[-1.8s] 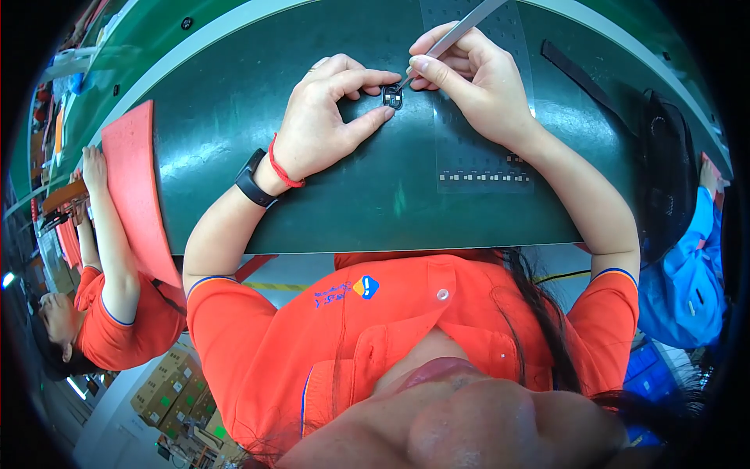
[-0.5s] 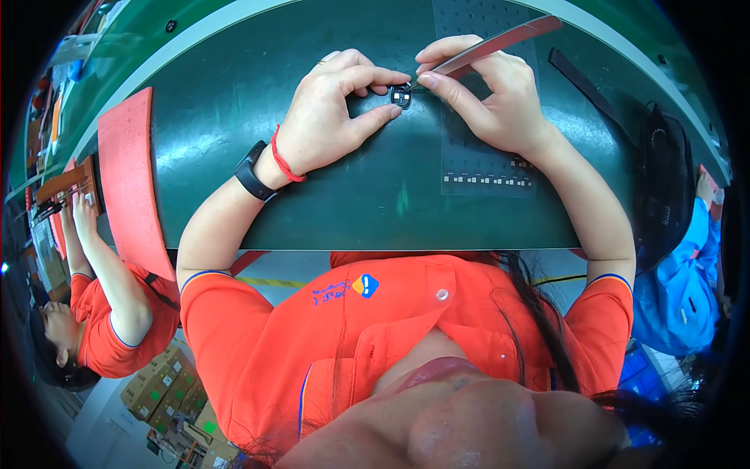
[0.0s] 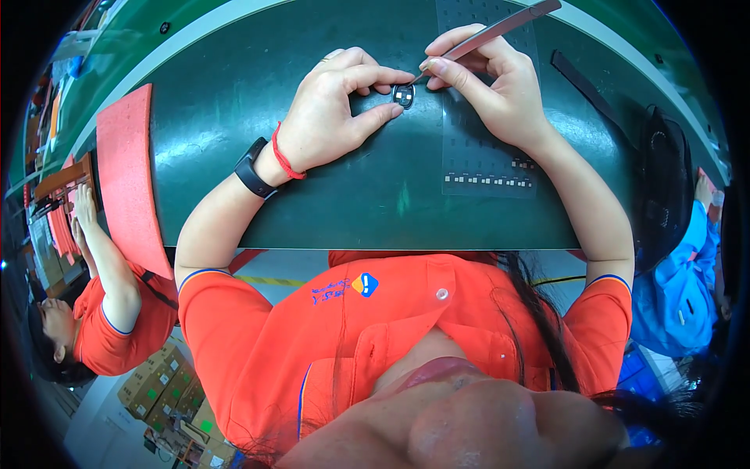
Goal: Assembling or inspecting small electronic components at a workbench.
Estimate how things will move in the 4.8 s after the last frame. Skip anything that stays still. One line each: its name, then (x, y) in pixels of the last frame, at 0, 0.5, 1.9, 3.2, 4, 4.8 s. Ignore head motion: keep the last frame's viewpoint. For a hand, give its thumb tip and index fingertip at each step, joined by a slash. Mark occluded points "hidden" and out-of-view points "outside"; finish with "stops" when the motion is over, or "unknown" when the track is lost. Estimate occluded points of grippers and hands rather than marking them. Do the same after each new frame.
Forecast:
metal tweezers: (483, 38) (473, 40) (580, 121) (597, 120) (571, 88) (480, 34)
small black plastic housing: (403, 95) hidden outside stops
small black plastic housing: hidden hidden hidden outside (399, 38) (405, 85)
tiny flex circuit with metal pads: hidden hidden (517, 159) (537, 142) (505, 122) (406, 83)
right hand: (440, 68)/(431, 52) (433, 75)/(427, 58) (547, 135)/(542, 120) (582, 121)/(574, 109) (556, 94)/(549, 81) (451, 45)/(444, 32)

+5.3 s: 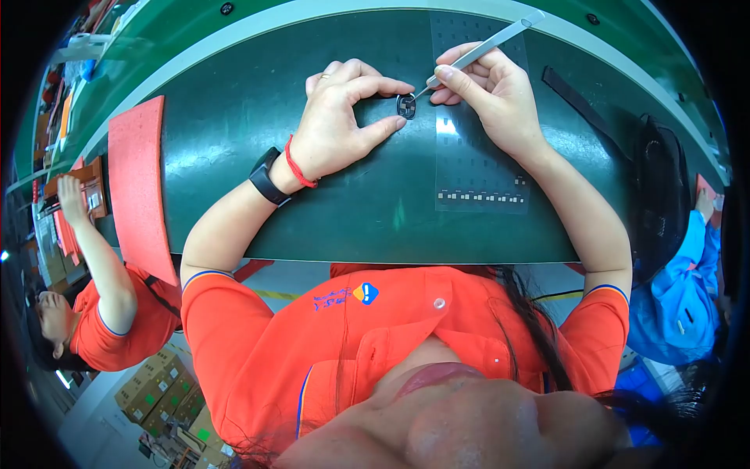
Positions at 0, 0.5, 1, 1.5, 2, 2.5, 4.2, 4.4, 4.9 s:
metal tweezers: (476, 54) (477, 53) (476, 54) (476, 58) (489, 90) (491, 71) (576, 135) (577, 135) (584, 133)
small black plastic housing: (406, 106) (406, 106) (405, 108) (405, 108) (405, 109) (404, 107) outside stops
tiny flex circuit with metal pads: (519, 182) (519, 182) (519, 182) (519, 182) (519, 182) (519, 182) (519, 182) (520, 179) (533, 173)

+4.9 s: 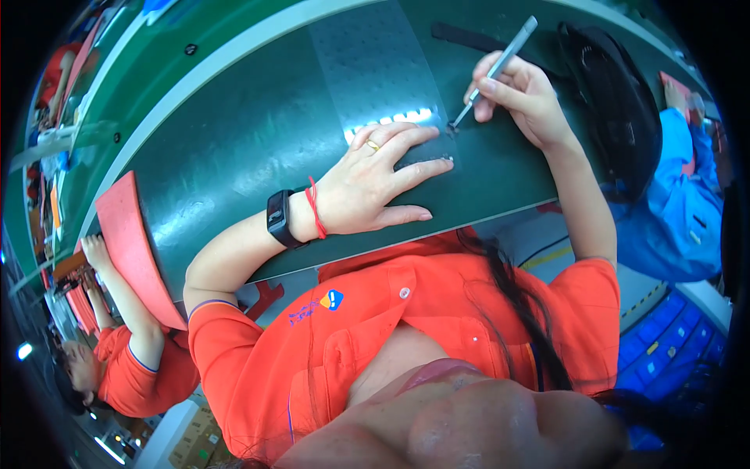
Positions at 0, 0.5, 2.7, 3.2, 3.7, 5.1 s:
metal tweezers: (497, 69) (491, 68) (367, 48) (368, 47) (373, 47) (383, 62)
small black plastic housing: hidden outside (329, 126) (330, 126) hidden hidden
tiny flex circuit with metal pads: (452, 129) (446, 130) (327, 126) (328, 126) (328, 128) hidden
left hand: (424, 199)/(441, 153) outside (334, 141)/(330, 113) (335, 141)/(332, 115) unknown
right hand: (483, 84)/(476, 79) (478, 82)/(471, 75) (346, 75)/(343, 69) (347, 79)/(343, 71) (349, 83)/(344, 73) (356, 102)/(351, 99)

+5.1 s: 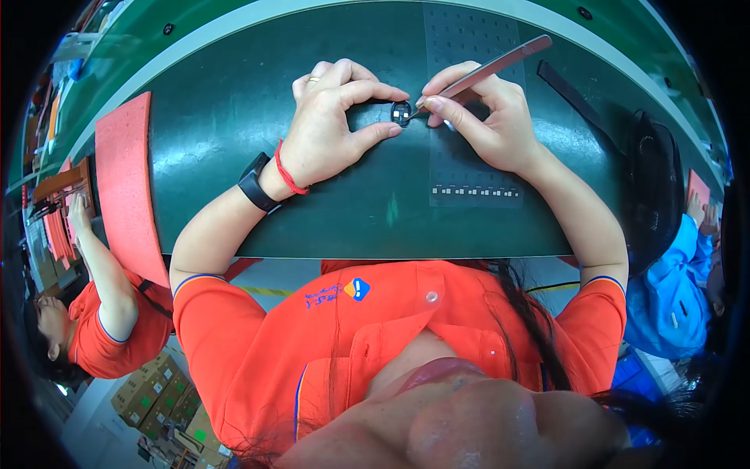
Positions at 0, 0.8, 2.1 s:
metal tweezers: (478, 74) (471, 56) (504, 124)
right hand: (436, 102)/(430, 96) (459, 59)/(448, 55) (471, 154)/(463, 143)

